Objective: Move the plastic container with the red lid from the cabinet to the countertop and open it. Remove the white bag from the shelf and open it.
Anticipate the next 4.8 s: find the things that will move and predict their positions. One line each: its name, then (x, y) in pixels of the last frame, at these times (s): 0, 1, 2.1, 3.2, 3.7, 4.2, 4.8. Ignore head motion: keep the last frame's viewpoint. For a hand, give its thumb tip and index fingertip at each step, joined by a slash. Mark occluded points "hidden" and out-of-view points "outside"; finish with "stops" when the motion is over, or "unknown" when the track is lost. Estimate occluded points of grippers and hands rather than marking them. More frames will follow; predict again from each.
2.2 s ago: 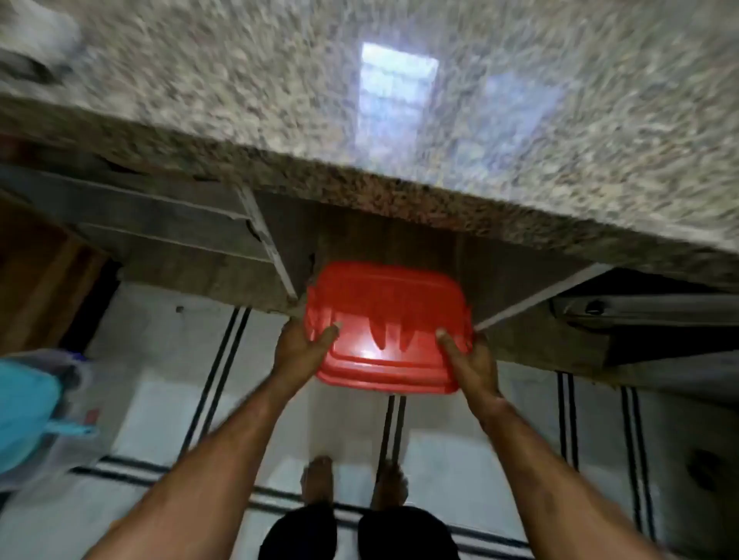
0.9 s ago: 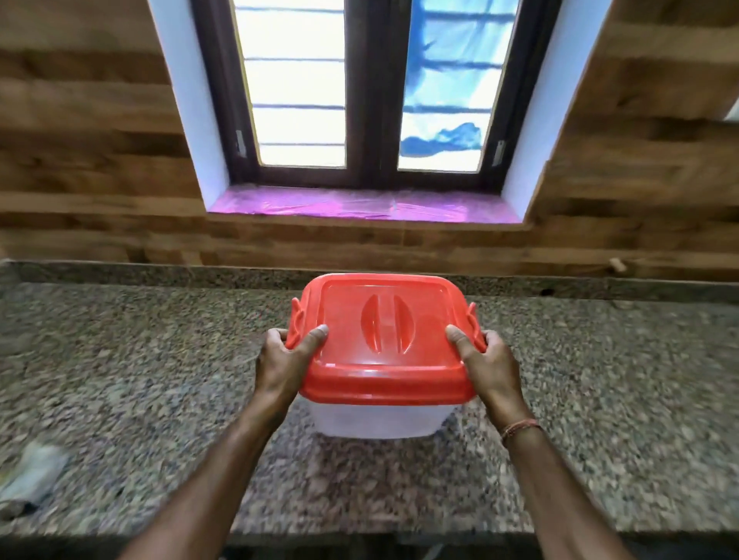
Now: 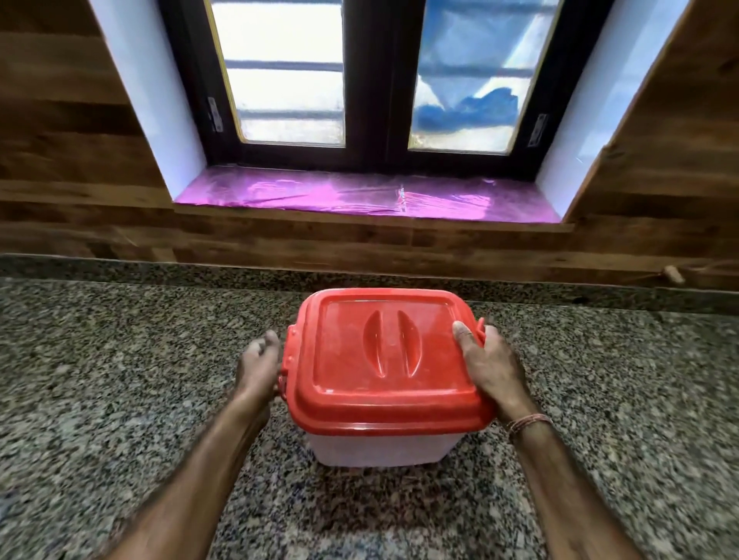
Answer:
translucent plastic container: (381, 425) (381, 425) (394, 377) (378, 380) stops
red plastic lid: (390, 352) (392, 348) (562, 390) (519, 426) (545, 415) stops
left hand: (280, 329)/(291, 350) (331, 325)/(287, 303) (527, 359)/(485, 360) (526, 352)/(468, 321) (300, 266)/(258, 232) outside unknown
right hand: (459, 319)/(472, 335) (475, 322)/(476, 322) (670, 408)/(670, 391) (587, 375)/(601, 361) (359, 214)/(367, 201) outside outside

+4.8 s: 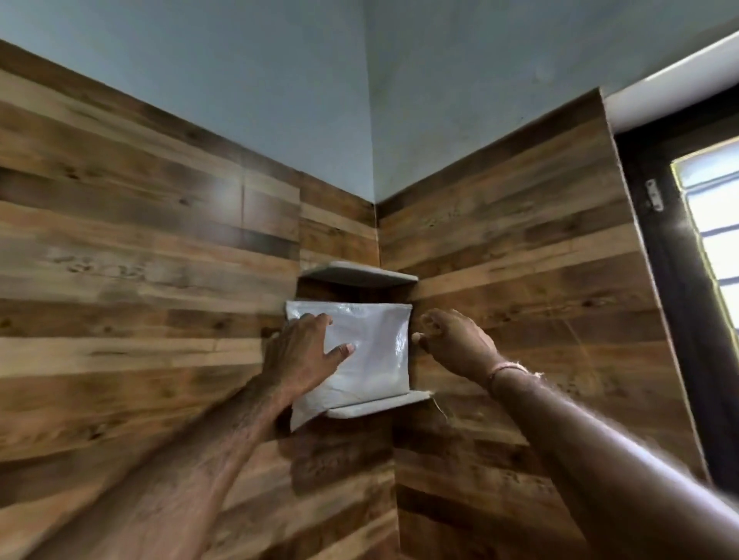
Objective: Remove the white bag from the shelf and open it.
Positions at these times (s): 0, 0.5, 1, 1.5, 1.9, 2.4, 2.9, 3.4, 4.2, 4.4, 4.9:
white plastic bag: (352, 358) (364, 359) (372, 356) (509, 434) outside hidden hidden hidden hidden hidden hidden
left hand: (357, 342)/(332, 316) (323, 305)/(311, 299) (322, 290)/(318, 294) (442, 344)/(418, 358) outside unknown
right hand: (414, 337)/(421, 326) (367, 315)/(356, 289) (391, 311)/(389, 312) (541, 360)/(566, 359) outside unknown

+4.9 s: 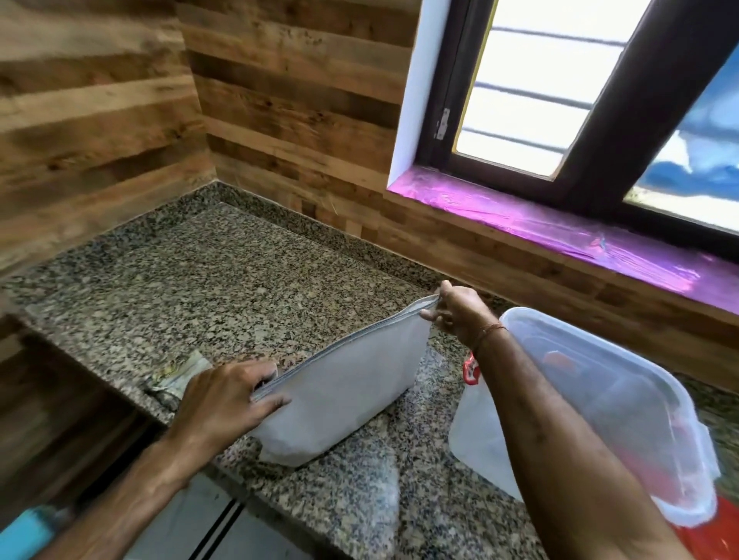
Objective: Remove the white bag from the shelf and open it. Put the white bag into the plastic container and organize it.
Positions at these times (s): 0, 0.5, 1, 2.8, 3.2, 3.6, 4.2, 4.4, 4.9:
white plastic bag: (346, 383) (338, 393) (343, 395) (324, 379) (410, 285) (566, 279) (594, 341) (594, 342) (584, 340)
left hand: (290, 400)/(274, 380) (258, 402)/(237, 417) (256, 419)/(243, 403) (263, 437)/(274, 409) (349, 352)/(364, 343) (495, 314)/(481, 272) (544, 327)/(534, 308) (550, 298)/(522, 312) (554, 306)/(502, 331)
right hand: (443, 283)/(437, 296) (434, 289)/(434, 302) (423, 307)/(433, 303) (390, 343)/(409, 344) (492, 226)/(491, 239) (693, 239)/(678, 250) (691, 343)/(671, 344) (689, 347)/(674, 342) (673, 351)/(655, 347)

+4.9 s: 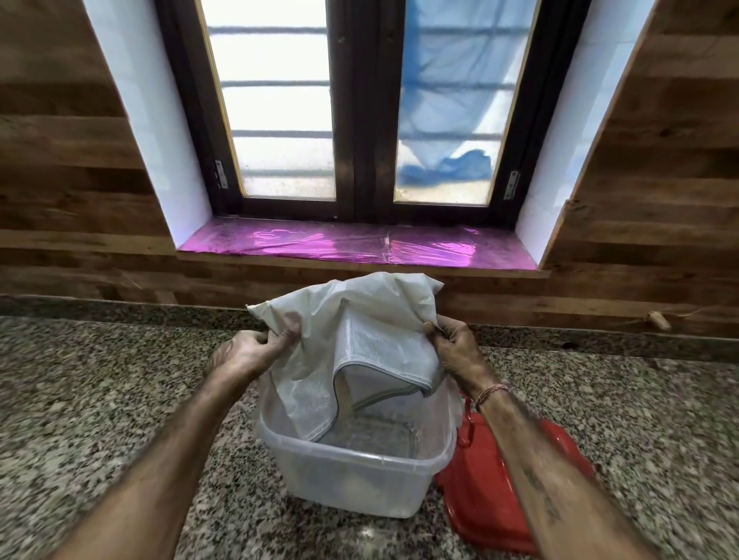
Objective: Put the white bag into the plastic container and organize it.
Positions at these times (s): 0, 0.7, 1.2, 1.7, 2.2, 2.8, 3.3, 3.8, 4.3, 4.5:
white plastic bag: (350, 339) (347, 348) (350, 358) (350, 365) (352, 373) (355, 372) (357, 363) (338, 347) (352, 360) (350, 360)
left hand: (301, 321)/(282, 358) (275, 303)/(272, 323) (273, 318)/(273, 328) (270, 318)/(266, 318) (271, 324)/(265, 315) (307, 309)/(300, 307) (361, 286)/(356, 292) (318, 271)/(313, 284) (339, 289)/(335, 295) (348, 292)/(339, 300)
right hand: (421, 321)/(412, 322) (415, 317)/(410, 311) (438, 278)/(408, 303) (435, 292)/(445, 285) (421, 314)/(428, 305) (411, 294)/(421, 301) (435, 298)/(430, 282) (419, 330)/(424, 333) (417, 271)/(421, 277) (424, 264)/(427, 259)

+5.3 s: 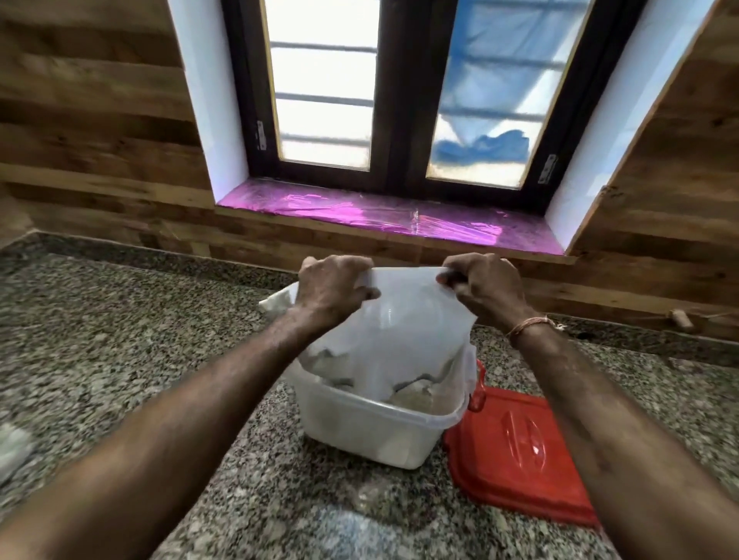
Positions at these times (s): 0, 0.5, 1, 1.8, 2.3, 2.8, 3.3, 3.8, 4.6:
white plastic bag: (390, 329) (391, 321) (383, 320) (391, 305) (392, 310) (392, 311) (397, 303) (396, 315) (386, 317)
left hand: (382, 286)/(370, 276) (358, 268)/(349, 231) (324, 276)/(308, 246) (324, 318)/(319, 326) (340, 277)/(337, 270) (346, 272)/(345, 274) (316, 294)/(322, 301) (343, 301)/(339, 315) (341, 261)/(329, 252)
right hand: (443, 275)/(445, 281) (411, 266)/(407, 265) (415, 266)/(414, 273) (403, 228)/(408, 240) (402, 237)/(404, 248) (378, 230)/(388, 239) (401, 217)/(404, 227) (368, 233)/(377, 240) (385, 260)/(396, 257)

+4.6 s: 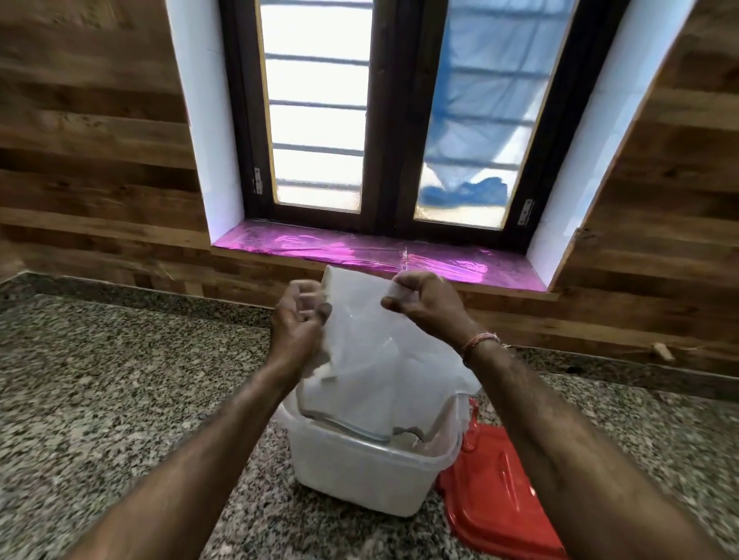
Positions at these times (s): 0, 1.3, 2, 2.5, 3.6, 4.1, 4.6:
white plastic bag: (379, 356) (370, 352) (373, 351) (367, 334) (370, 358) (379, 345) (390, 321)
left hand: (334, 302)/(323, 293) (368, 295)/(360, 271) (435, 292)/(426, 277) (424, 264)/(409, 268) (391, 305)/(377, 300) (360, 302)/(343, 292) (322, 328)/(297, 322)
right hand: (377, 300)/(387, 297) (458, 313)/(448, 306) (440, 319)/(443, 312) (414, 371)/(421, 359) (429, 315)/(468, 281) (371, 304)/(382, 278) (398, 268)/(413, 277)

